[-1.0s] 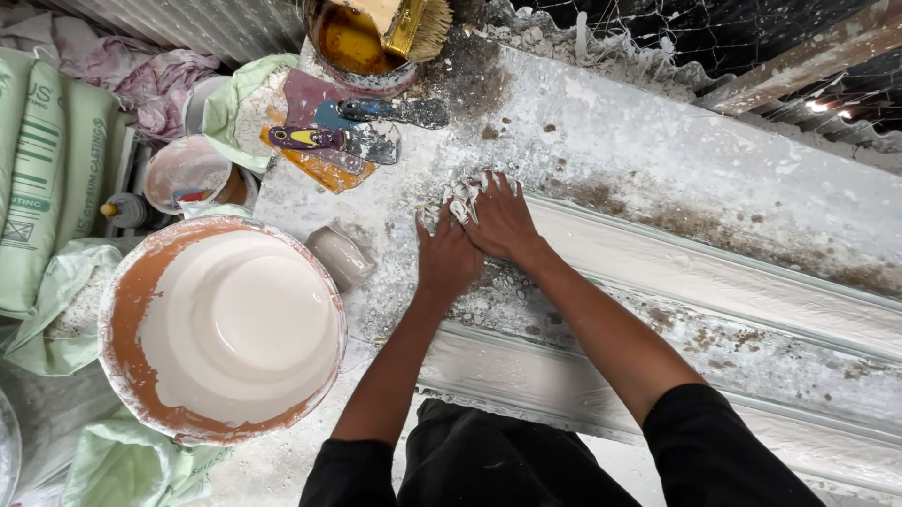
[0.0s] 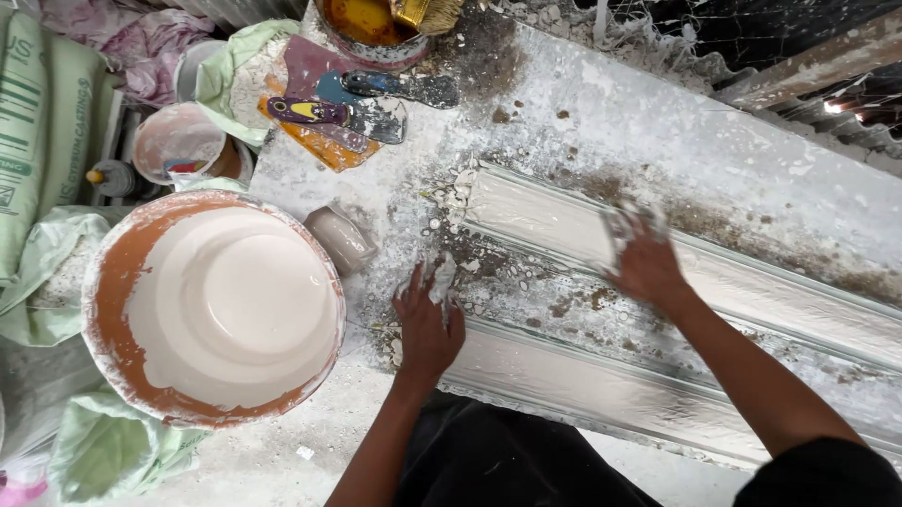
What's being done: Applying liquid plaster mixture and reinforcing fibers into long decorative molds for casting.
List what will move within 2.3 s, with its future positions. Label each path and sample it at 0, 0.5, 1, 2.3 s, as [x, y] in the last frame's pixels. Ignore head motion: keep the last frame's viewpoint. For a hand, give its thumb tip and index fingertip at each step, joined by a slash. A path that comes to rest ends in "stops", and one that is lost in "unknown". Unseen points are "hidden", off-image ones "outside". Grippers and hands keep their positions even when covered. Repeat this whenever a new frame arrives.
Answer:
left hand: [451, 303]/[445, 269] [449, 334]/[441, 297] [439, 334]/[429, 303] [346, 413]/[284, 425]
right hand: [587, 262]/[605, 209] [455, 178]/[447, 165] [507, 162]/[495, 155] [591, 233]/[592, 189]

